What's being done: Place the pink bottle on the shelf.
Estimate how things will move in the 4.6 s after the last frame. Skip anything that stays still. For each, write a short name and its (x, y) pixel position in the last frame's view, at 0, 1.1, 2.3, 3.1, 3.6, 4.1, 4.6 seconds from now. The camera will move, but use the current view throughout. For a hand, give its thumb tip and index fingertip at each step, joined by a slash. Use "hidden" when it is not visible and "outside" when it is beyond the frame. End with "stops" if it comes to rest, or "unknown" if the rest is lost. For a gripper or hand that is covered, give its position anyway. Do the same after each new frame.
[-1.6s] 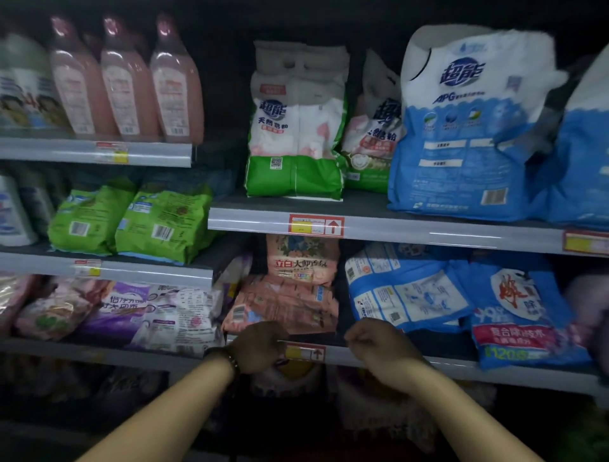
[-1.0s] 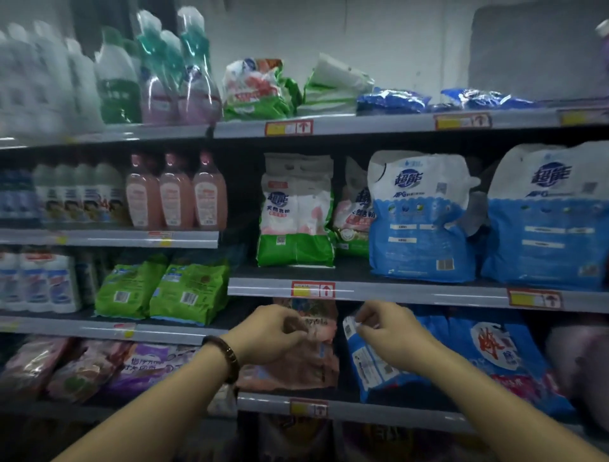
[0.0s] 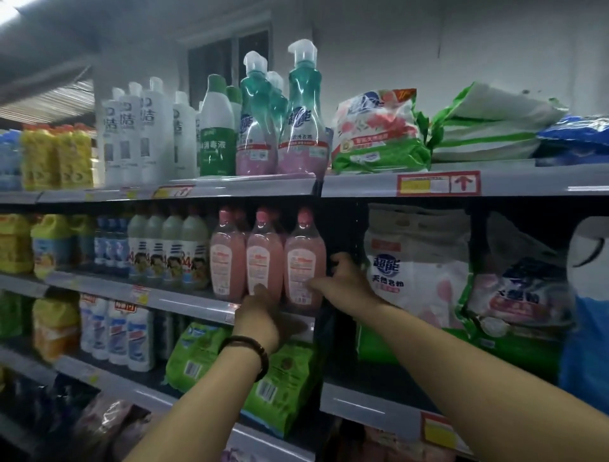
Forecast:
pink detergent bottle: (305, 264) (311, 253) (318, 255) (318, 253) (313, 254) (308, 254) (307, 255)
left hand: (304, 320)/(271, 300) (306, 324)/(275, 301) (291, 281)/(253, 274) (270, 278)/(256, 277) (259, 285)/(250, 273) (261, 288)/(254, 274) (244, 285)/(217, 273)
right hand: (305, 283)/(327, 259) (279, 275)/(317, 269) (294, 273)/(336, 269) (294, 272)/(334, 268) (288, 269)/(328, 269) (279, 275)/(323, 273) (278, 273)/(321, 276)

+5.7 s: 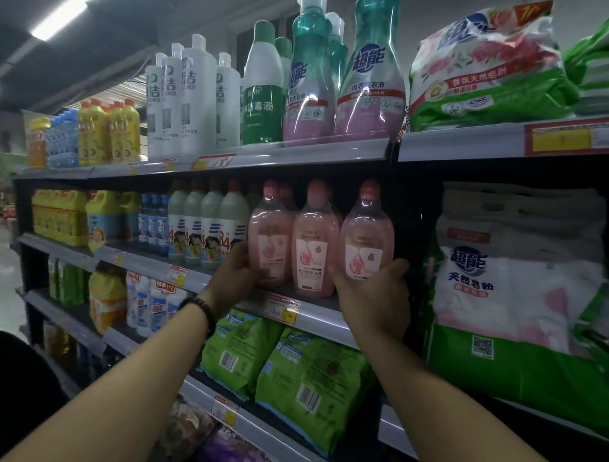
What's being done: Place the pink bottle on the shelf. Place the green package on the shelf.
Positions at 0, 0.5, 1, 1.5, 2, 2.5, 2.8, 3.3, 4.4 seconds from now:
green soap powder bag: (240, 350) (240, 350) (240, 350) (240, 350) (229, 353) (227, 351) (224, 345) (194, 384) (205, 372)
left hand: (263, 278)/(271, 259) (258, 270)/(270, 260) (248, 281)/(244, 263) (244, 397)/(225, 373) (253, 371)/(234, 344) (259, 360)/(231, 340) (218, 339)/(212, 342) (185, 359)/(191, 366) (202, 387)/(202, 391)
right hand: (334, 265)/(386, 268) (335, 266)/(384, 271) (323, 263)/(377, 267) (261, 411)/(263, 407) (251, 416)/(261, 390) (246, 410)/(258, 392) (247, 403)/(257, 384) (231, 378)/(236, 377) (227, 345)/(236, 346)

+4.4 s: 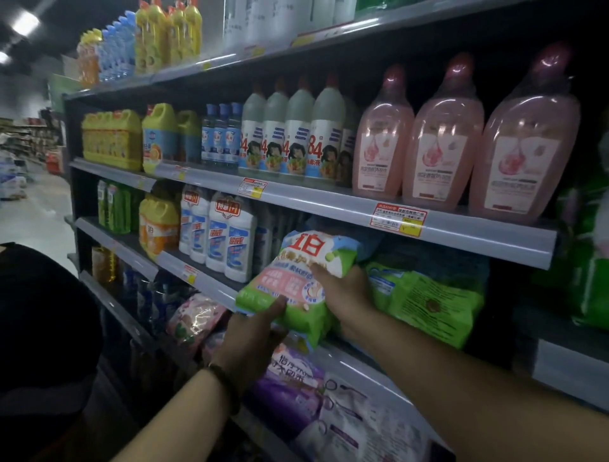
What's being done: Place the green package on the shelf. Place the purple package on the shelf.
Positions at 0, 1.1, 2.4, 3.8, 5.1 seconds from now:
green soap powder bag: (300, 283) (306, 270) stops
green soap powder bag: (423, 303) (430, 306) (447, 320) (409, 304) (408, 301)
purple and white bag: (366, 419) (366, 419) (366, 419) (366, 419) (373, 448)
left hand: (284, 305)/(279, 312) (344, 310)/(324, 286) (403, 374)/(390, 319) (412, 366)/(372, 318) outside
right hand: (311, 265)/(319, 269) (375, 309)/(387, 292) (428, 295)/(413, 305) (431, 319)/(436, 307) outside/(417, 447)

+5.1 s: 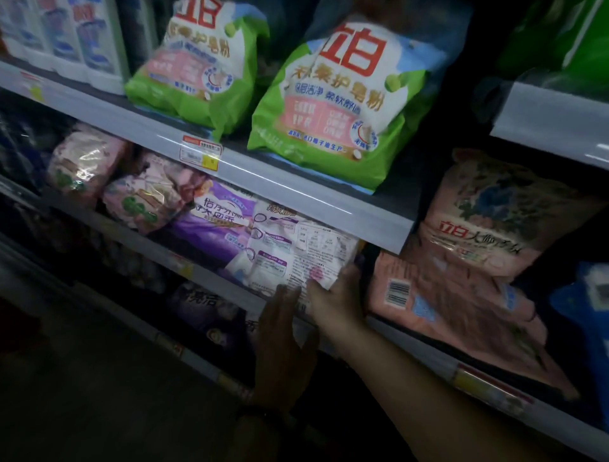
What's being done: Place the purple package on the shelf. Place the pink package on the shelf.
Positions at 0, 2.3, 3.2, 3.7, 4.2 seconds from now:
purple and white bag: (297, 259) (273, 272) (294, 259) (301, 263) (301, 263)
pink floral bag: (462, 310) (462, 310) (462, 310) (462, 310) (564, 334)
left hand: (312, 332)/(295, 287) (242, 277)/(255, 276) (307, 294)/(284, 267) (346, 328)/(339, 297) (473, 369)/(461, 308)
right hand: (304, 272)/(342, 257) (302, 253)/(320, 233) (337, 245)/(327, 257) (394, 331)/(394, 313) (557, 388)/(552, 386)

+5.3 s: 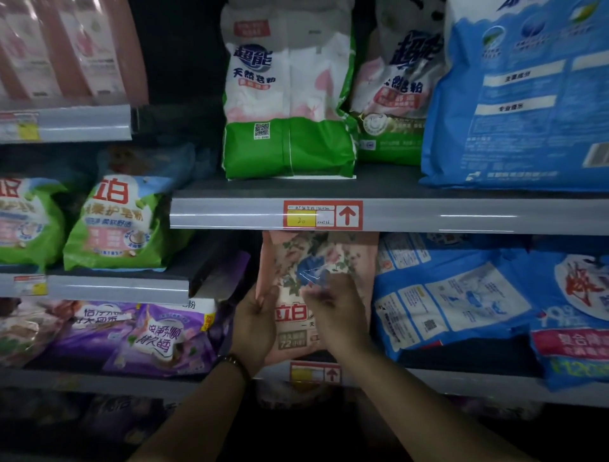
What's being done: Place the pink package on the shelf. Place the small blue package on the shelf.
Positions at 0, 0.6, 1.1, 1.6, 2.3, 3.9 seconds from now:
pink floral bag: (314, 286) (297, 275) (309, 266) (306, 253) (304, 257) (324, 261)
small blue detergent bag: (447, 297) (447, 297) (447, 297) (447, 297) (447, 297) (361, 292)
left hand: (272, 290)/(280, 293) (298, 315)/(263, 303) (280, 309)/(278, 285) (278, 285)/(256, 277) (313, 315)/(287, 279) (357, 308)/(352, 314)
right hand: (305, 290)/(318, 279) (318, 329)/(340, 298) (319, 309)/(350, 296) (302, 305)/(320, 284) (306, 310)/(317, 286) (469, 349)/(475, 324)

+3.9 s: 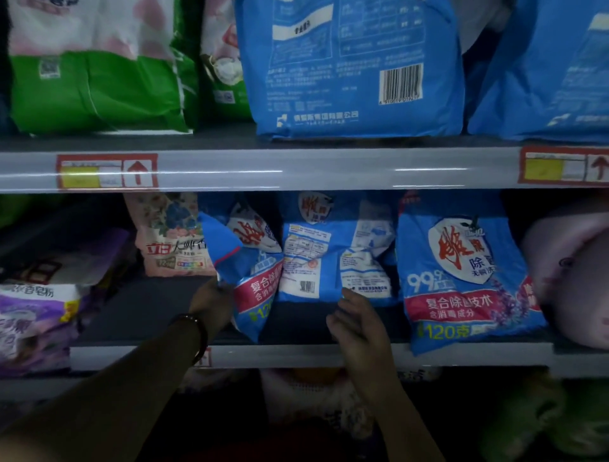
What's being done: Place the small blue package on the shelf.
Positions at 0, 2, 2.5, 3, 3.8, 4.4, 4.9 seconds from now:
small blue detergent bag: (335, 250) (315, 259) (330, 274) (330, 263) (333, 251) (332, 241) (332, 240)
left hand: (238, 284)/(229, 290) (326, 281)/(315, 268) (271, 285)/(287, 274) (310, 295)/(302, 271) (321, 331)/(312, 303) (336, 310)/(321, 282) (327, 273)/(319, 284)
right hand: (330, 320)/(341, 293) (353, 294)/(371, 292) (371, 300)/(362, 292) (368, 296)/(375, 283) (349, 302)/(370, 287) (327, 303)/(348, 269) (341, 294)/(349, 279)

